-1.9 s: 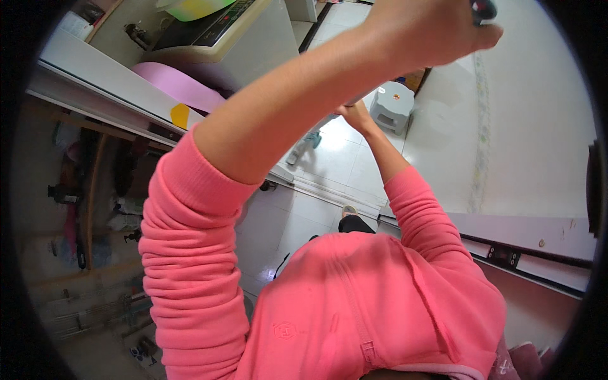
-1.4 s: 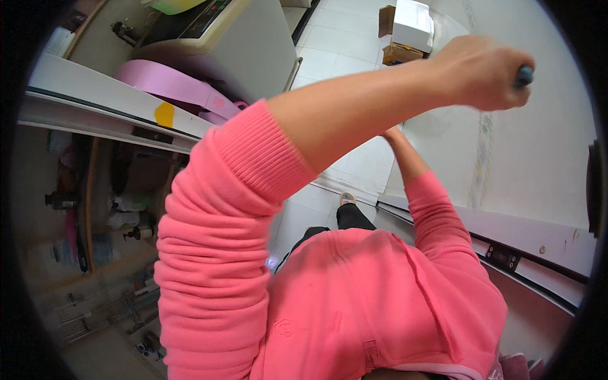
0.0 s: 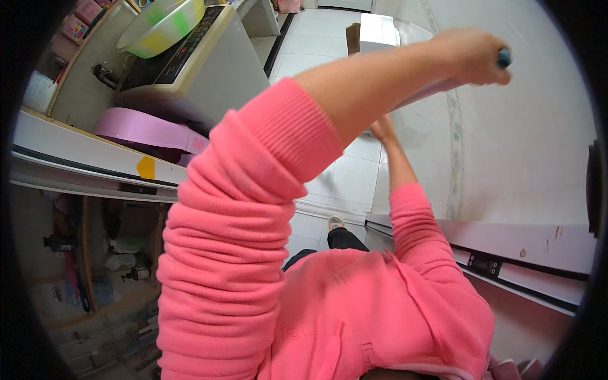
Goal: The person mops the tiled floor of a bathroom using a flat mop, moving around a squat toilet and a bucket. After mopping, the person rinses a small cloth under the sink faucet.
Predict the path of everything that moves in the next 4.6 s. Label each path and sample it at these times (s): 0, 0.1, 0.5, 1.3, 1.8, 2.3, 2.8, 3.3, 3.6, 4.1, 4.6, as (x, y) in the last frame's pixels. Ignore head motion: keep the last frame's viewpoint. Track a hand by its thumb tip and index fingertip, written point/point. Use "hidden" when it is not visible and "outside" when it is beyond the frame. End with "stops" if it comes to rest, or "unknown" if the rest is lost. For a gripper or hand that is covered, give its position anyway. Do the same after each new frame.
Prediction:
sponge mop with silver and teal handle: (399, 104) (399, 113) (414, 125) (372, 107) (416, 126) (322, 101) (396, 114) (423, 121) (417, 114) (362, 124) (545, 239)
left hand: (499, 76)/(491, 75) (526, 67)/(518, 66) (541, 29)/(536, 32) (454, 119)/(440, 103) (542, 36)/(533, 43) (428, 1)/(407, 6) (518, 44)/(503, 46) unknown
right hand: (357, 111)/(362, 112) (380, 113)/(384, 117) (390, 119)/(394, 123) (338, 105)/(342, 105) (401, 125)/(402, 127) (301, 103)/(305, 102) (377, 113)/(377, 108) (408, 117)/(409, 117) (396, 98)/(399, 97) (348, 112)/(354, 104) (386, 174)/(391, 170)

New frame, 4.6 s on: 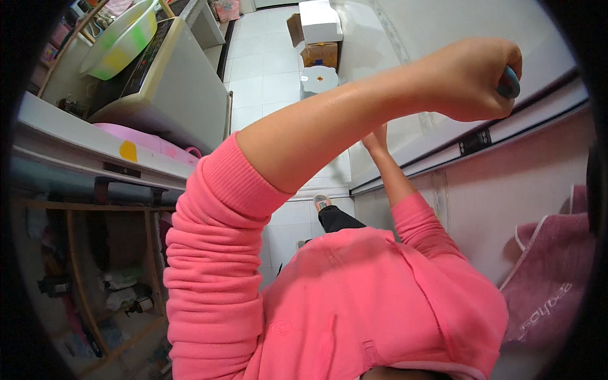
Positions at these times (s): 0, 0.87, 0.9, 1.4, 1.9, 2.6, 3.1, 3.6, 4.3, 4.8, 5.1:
sponge mop with silver and teal handle: (508, 83) (268, 118) (266, 112) outside (376, 39) (397, 83) (387, 86) (387, 86) (387, 86) (382, 86) (316, 91)
left hand: (505, 105)/(507, 89) outside (372, 5)/outside (415, 1)/(415, 1) outside (248, 187)/(247, 183) (255, 282)/(255, 280) (284, 312)/(283, 309) (287, 312)/(286, 310) (283, 304)/(282, 301) (271, 302)/(270, 300)
right hand: (357, 112)/(359, 108) (268, 112)/(266, 106) (261, 111)/(260, 105) (306, 80)/(307, 69) (367, 62)/(371, 58) (404, 67)/(408, 67) (384, 107)/(393, 107) (322, 173)/(322, 172) (373, 104)/(383, 108) (367, 90)/(370, 89) (315, 96)/(321, 101)

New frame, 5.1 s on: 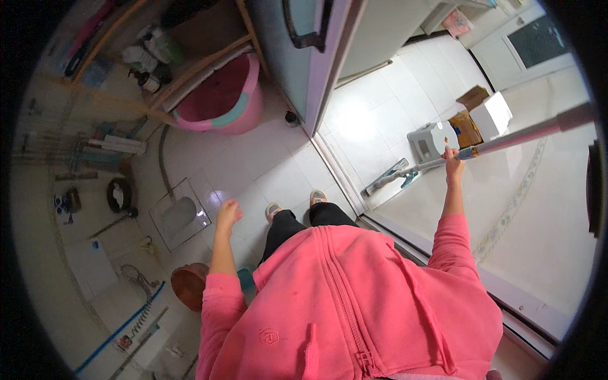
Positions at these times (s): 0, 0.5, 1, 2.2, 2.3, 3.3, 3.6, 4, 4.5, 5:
sponge mop with silver and teal handle: (465, 154) (311, 142) (151, 236) (120, 241) (120, 243) (149, 242) (122, 232) (149, 257) (179, 240) (165, 194)
left hand: (236, 202)/(236, 199) (186, 195)/(189, 190) (71, 258)/(72, 236) (55, 273)/(59, 274) (52, 275)/(56, 275) (73, 255)/(77, 256) (43, 261)/(47, 262) (62, 209)/(67, 212) (103, 134)/(111, 142) (84, 162)/(90, 164)
right hand: (448, 149)/(445, 156) (333, 135)/(339, 146) (225, 207)/(226, 201) (134, 237)/(131, 233) (133, 238)/(130, 234) (170, 228)/(169, 222) (138, 224)/(133, 216) (201, 214)/(202, 205) (245, 191)/(251, 183) (212, 170)/(209, 163)

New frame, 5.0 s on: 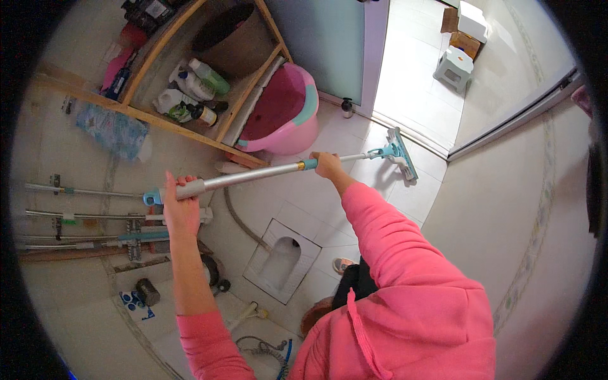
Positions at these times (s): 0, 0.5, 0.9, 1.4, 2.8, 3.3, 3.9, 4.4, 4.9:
sponge mop with silver and teal handle: (309, 164) (293, 181) (289, 194) (282, 192) (249, 269) (215, 326) (329, 248) (219, 298) (189, 281)
left hand: (166, 174)/(175, 178) (169, 230)/(177, 231) (180, 263)/(187, 264) (177, 263)/(185, 263) (175, 361)/(174, 359) outside (237, 309)/(234, 310) (115, 363)/(124, 362) (142, 375)/(147, 374)
right hand: (319, 163)/(312, 158) (308, 179)/(300, 177) (306, 190)/(299, 190) (302, 189)/(295, 189) (274, 256)/(263, 256) (241, 315)/(232, 315) (351, 233)/(348, 226) (243, 289)/(232, 283) (218, 271)/(207, 273)

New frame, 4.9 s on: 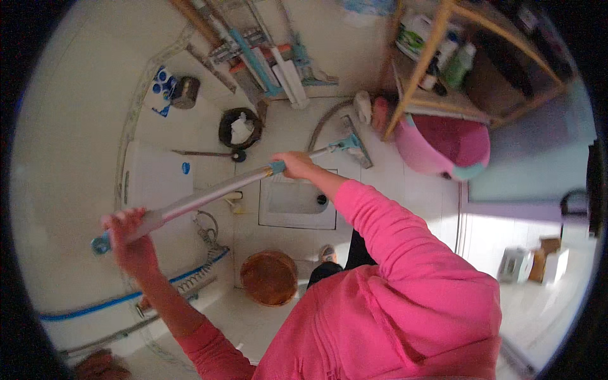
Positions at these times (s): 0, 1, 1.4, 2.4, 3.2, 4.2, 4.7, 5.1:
sponge mop with silver and teal handle: (276, 167) (316, 277) (357, 298) (267, 208) (272, 193) (291, 200) (282, 204) (282, 202)
left hand: (112, 222)/(120, 224) outside outside (221, 223)/(219, 235) (219, 228)/(218, 243) (313, 239)/(314, 261) (275, 240)/(273, 260) (265, 237)/(262, 257)
right hand: (286, 171)/(275, 160) (324, 258)/(315, 262) (351, 268)/(345, 275) (288, 218)/(281, 217) (290, 215)/(283, 215) (307, 220)/(302, 222) (299, 220)/(295, 222) (299, 220)/(295, 221)

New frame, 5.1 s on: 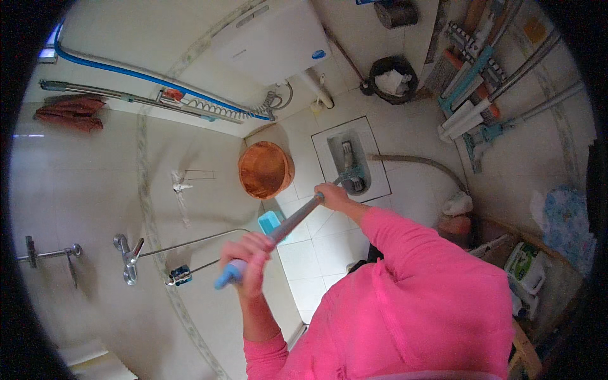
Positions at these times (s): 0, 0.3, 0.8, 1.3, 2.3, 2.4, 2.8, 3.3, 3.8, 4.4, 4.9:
sponge mop with silver and teal handle: (319, 197) (317, 201) (265, 223) (208, 268) (300, 242) (300, 242) (301, 248) (267, 269) (248, 278) (228, 308) (174, 173)
left hand: (254, 255)/(239, 259) (249, 270)/(237, 274) (78, 344)/(83, 348) unknown
right hand: (319, 198)/(317, 195) (317, 200)/(314, 197) (336, 178)/(338, 161) (343, 149)/(345, 157) (350, 183)/(345, 187) (350, 183)/(345, 186) (352, 183)/(347, 186) (356, 171)/(356, 182) (349, 165)/(351, 174) (264, 273)/(252, 260) (187, 192)/(192, 183)

